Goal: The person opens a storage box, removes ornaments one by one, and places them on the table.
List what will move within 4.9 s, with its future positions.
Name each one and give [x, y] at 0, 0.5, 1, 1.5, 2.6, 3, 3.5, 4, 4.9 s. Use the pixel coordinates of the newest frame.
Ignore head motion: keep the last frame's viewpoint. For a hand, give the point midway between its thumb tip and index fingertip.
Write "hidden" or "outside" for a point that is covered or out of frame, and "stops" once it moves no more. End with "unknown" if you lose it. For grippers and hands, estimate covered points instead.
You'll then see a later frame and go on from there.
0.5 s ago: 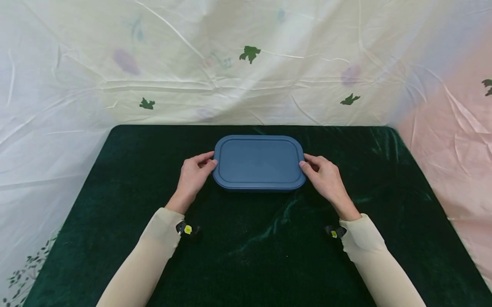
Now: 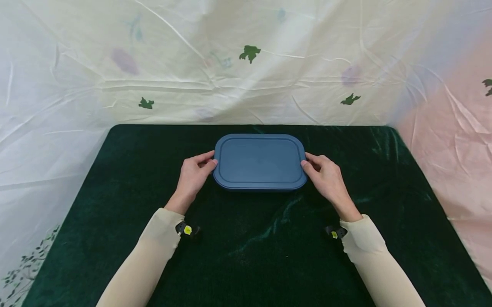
blue plastic box lid: [260, 161] [261, 160] [257, 158] [243, 161] [187, 168] [170, 171] [156, 177] [153, 183] [158, 190]
left hand: [216, 155] [216, 153] [210, 152] [191, 156] [132, 164] [118, 167] [107, 173] [105, 178] [115, 185]
right hand: [305, 157] [307, 155] [306, 155] [295, 159] [240, 166] [222, 169] [205, 176] [199, 182] [202, 188]

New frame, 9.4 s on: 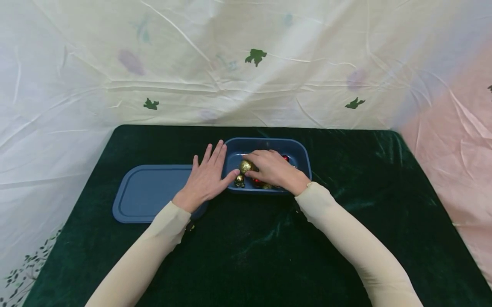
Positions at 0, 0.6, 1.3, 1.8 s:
large glittery gold ornament: [247, 166] [248, 162] [269, 163] [292, 168]
right hand: [245, 166] [247, 161] [269, 160] [293, 164]

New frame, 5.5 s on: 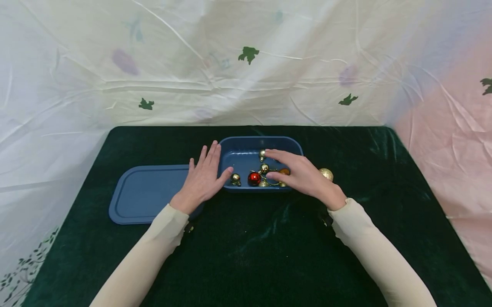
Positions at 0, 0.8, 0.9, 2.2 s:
shiny bright red ornament: [254, 178] [254, 178] [254, 178] [261, 162]
right hand: [267, 165] [251, 175] [250, 176] [262, 162]

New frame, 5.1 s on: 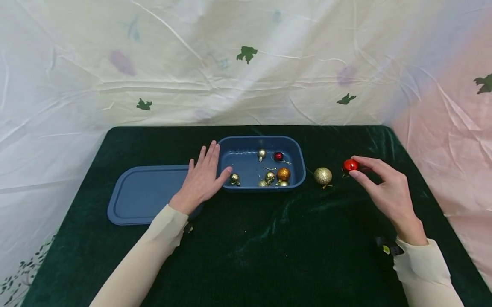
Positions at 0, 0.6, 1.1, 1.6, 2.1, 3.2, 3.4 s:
shiny bright red ornament: [351, 166] [350, 169] [345, 171] [341, 173] stops
right hand: [354, 165] [352, 168] [347, 169] [343, 173] [340, 174] [317, 164] [296, 168]

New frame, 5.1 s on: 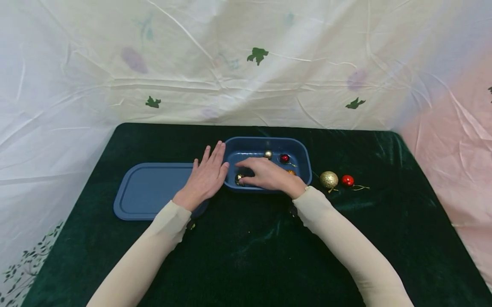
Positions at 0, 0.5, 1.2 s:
small shiny gold ornament: [240, 178] [240, 178] [251, 167]
right hand: [238, 173] [239, 177] [251, 167]

